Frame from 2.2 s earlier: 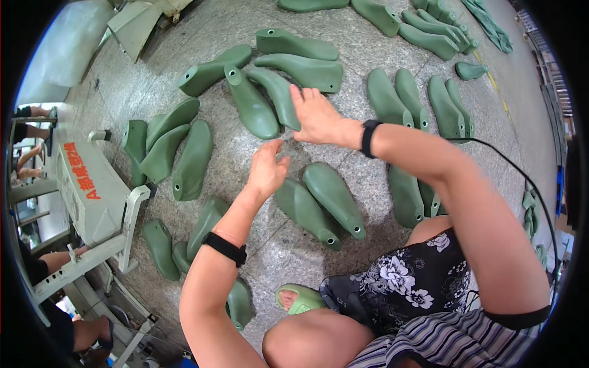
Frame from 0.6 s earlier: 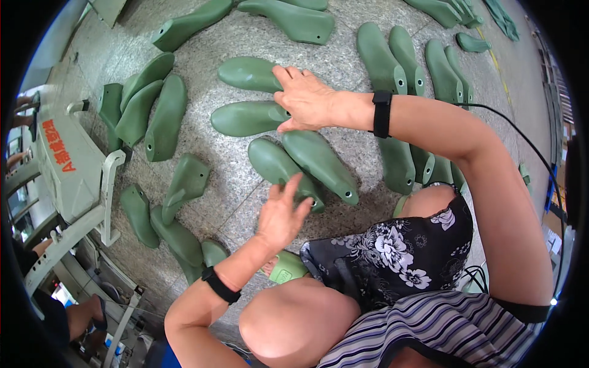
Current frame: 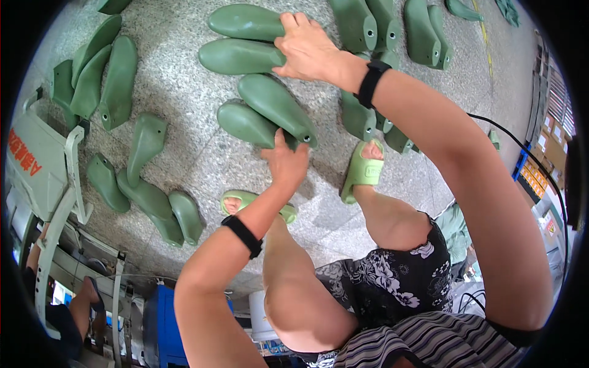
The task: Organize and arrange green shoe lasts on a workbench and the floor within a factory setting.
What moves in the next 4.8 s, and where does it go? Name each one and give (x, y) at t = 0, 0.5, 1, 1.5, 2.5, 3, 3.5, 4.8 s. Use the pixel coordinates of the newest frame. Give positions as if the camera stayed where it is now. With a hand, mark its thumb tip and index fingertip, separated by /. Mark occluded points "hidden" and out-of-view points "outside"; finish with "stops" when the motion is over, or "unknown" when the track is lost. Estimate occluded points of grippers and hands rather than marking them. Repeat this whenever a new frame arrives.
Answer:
green shoe last: (243, 56) (310, 91) (484, 192) outside outside hidden hidden hidden
green shoe last: (248, 23) (321, 64) (522, 216) outside outside hidden hidden hidden
green shoe last: (252, 126) (246, 143) (228, 339) outside hidden hidden hidden hidden
green shoe last: (277, 108) (270, 111) (250, 328) outside hidden hidden hidden hidden
green shoe last: (358, 116) (358, 116) (358, 116) (358, 116) (358, 116) (358, 116) (358, 116) (330, 104)
green shoe last: (396, 111) (396, 111) (396, 111) (396, 111) (396, 111) (396, 111) (396, 111) (366, 116)
pair of green shoe lasts: (401, 139) (401, 139) (401, 139) (401, 139) (401, 139) (401, 139) (401, 139) (425, 140)
left hand: (298, 144)/(279, 130) (290, 135)/(271, 146) (281, 357)/(265, 334) outside outside unknown
right hand: (275, 67)/(283, 45) (332, 115)/(349, 89) (506, 221)/(517, 179) outside outside outside (470, 238)/(471, 229) (421, 159)/(423, 157)

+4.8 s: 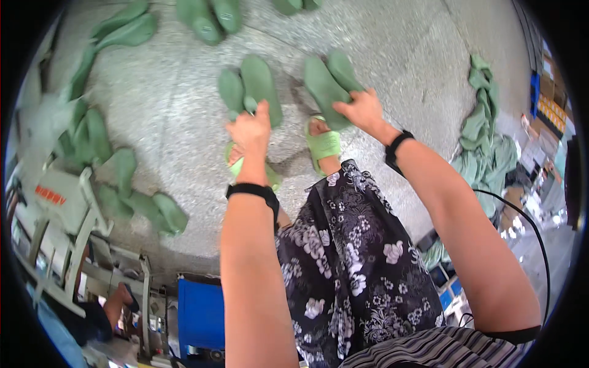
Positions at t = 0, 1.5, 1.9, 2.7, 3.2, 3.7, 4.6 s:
green shoe last: (232, 91) outside hidden hidden hidden hidden outside
green shoe last: (260, 87) outside outside hidden hidden outside outside
pair of green shoe lasts: (332, 85) outside outside outside outside stops
left hand: (269, 105)/(252, 119) outside outside outside/(248, 366) (249, 363)/(247, 360) outside outside
right hand: (340, 107)/(354, 104) outside outside outside outside outside outside

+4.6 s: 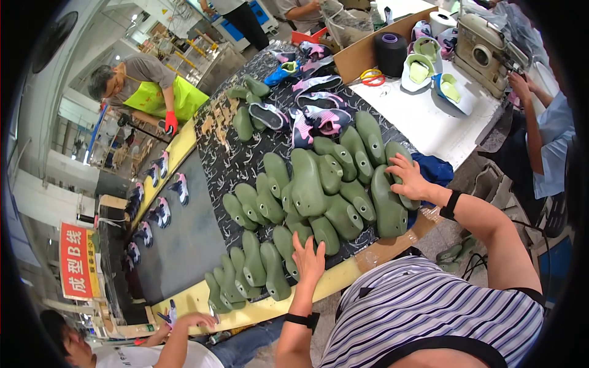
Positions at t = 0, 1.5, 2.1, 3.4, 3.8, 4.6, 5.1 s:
pair of green shoe lasts: (222, 290) (222, 290) (222, 290) (222, 290) (222, 290) (222, 290) (222, 272)
left hand: (323, 245)/(309, 235) (336, 224)/(320, 215) (353, 215)/(325, 213) (332, 242)/(313, 226) (288, 267)/(274, 259) (289, 279)/(270, 272) (241, 278)/(231, 283)
right hand: (394, 191)/(389, 172) (401, 220)/(405, 208) (403, 308)/(401, 310) (383, 264)/(381, 254) (386, 206)/(382, 181) (404, 195)/(404, 169) (413, 186)/(411, 162)

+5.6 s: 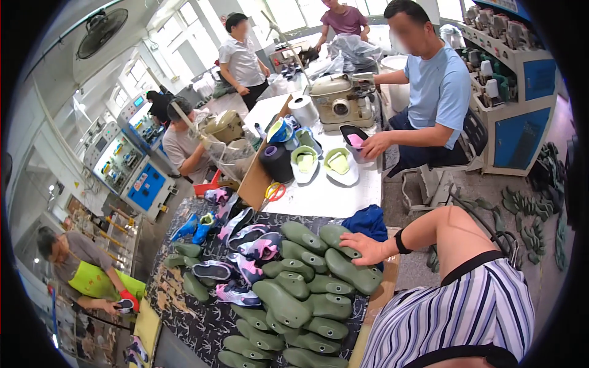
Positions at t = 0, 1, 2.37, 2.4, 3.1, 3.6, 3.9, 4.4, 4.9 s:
navy and pink shoe upper: hidden hidden hidden hidden hidden hidden hidden outside (273, 241)
left hand: outside outside (334, 355)/outside (333, 355)/outside outside (355, 344)/(348, 344) (355, 342)/(349, 341) outside (316, 289)/(281, 287)
right hand: (356, 261)/(342, 245) (356, 244)/(341, 231) (355, 248)/(341, 234) (355, 248)/(340, 234) (354, 249)/(340, 235) (354, 250)/(340, 236) (355, 250)/(340, 235) (356, 248)/(342, 234) (357, 256)/(343, 239)

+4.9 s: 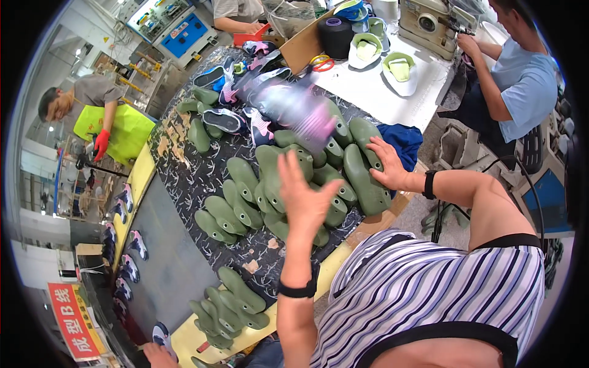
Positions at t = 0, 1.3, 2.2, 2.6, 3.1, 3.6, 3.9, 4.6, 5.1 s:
green shoe last: hidden (274, 230) (255, 283) stops
green shoe last: (300, 232) (300, 232) (270, 272) (193, 222) (151, 164) stops
green shoe last: (212, 231) (212, 231) (212, 231) (212, 231) (201, 228) (203, 243) (198, 244) (188, 245) (188, 245)
green shoe last: (220, 223) (220, 223) (220, 223) (220, 223) (247, 214) (254, 212) (182, 136) stops
green shoe last: (239, 209) (239, 209) (239, 209) (239, 209) (239, 209) (239, 209) (239, 209) (226, 222) (218, 236)
navy and pink shoe upper: (296, 110) (374, 62) stops
left hand: (321, 185)/(284, 166) (307, 242)/(293, 246) (287, 287)/(278, 292) (269, 284)/(252, 283) (220, 230)/(205, 224) (221, 252)/(209, 243) (225, 246)/(211, 239) (237, 239)/(221, 230) (250, 231)/(231, 221)
right hand: (374, 170)/(370, 145) (283, 211)/(261, 199) (264, 263)/(265, 252) (211, 182)/(218, 185) (213, 214)/(209, 201) (205, 198)/(213, 193) (209, 162)/(216, 158) (223, 174)/(235, 170) (224, 164)/(234, 156)

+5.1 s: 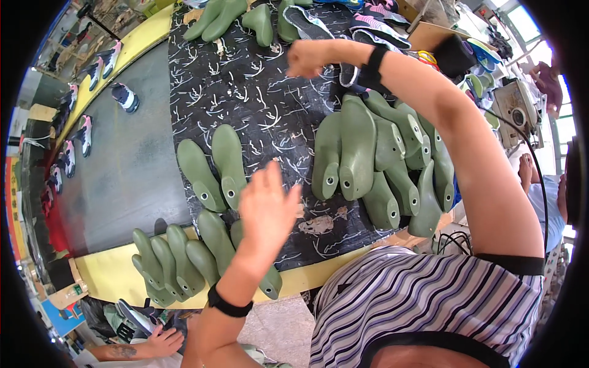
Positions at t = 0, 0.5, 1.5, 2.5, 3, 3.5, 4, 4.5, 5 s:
green shoe last: (400, 122) (395, 117) (386, 110) (347, 189) (284, 21) hidden hidden hidden hidden
green shoe last: (327, 155) (308, 157) (273, 204) stops
green shoe last: (356, 147) (353, 174) hidden hidden hidden hidden hidden hidden hidden
green shoe last: (381, 201) (381, 201) (381, 201) (381, 201) (381, 201) (381, 201) (352, 182) (332, 196) (336, 200)
green shoe last: (403, 187) (403, 187) (403, 187) (403, 187) (403, 187) (403, 187) (393, 193) (369, 7) (363, 2)
left hand: (295, 187)/(276, 160) (309, 199)/(298, 168) (375, 184)/(353, 152) (358, 225)/(328, 203) (153, 215)/(160, 205) (414, 226)/(425, 209) (368, 217)/(368, 197) (335, 232)/(324, 207) (418, 170)/(412, 145)
right hand: (293, 77)/(309, 76) (345, 152)/(350, 143) (391, 128)/(398, 119) (329, 174)/(326, 150) (306, 10)/(293, 26) (397, 154)/(391, 135) (374, 156)/(376, 151) (375, 28)/(374, 32) (407, 103)/(414, 97)

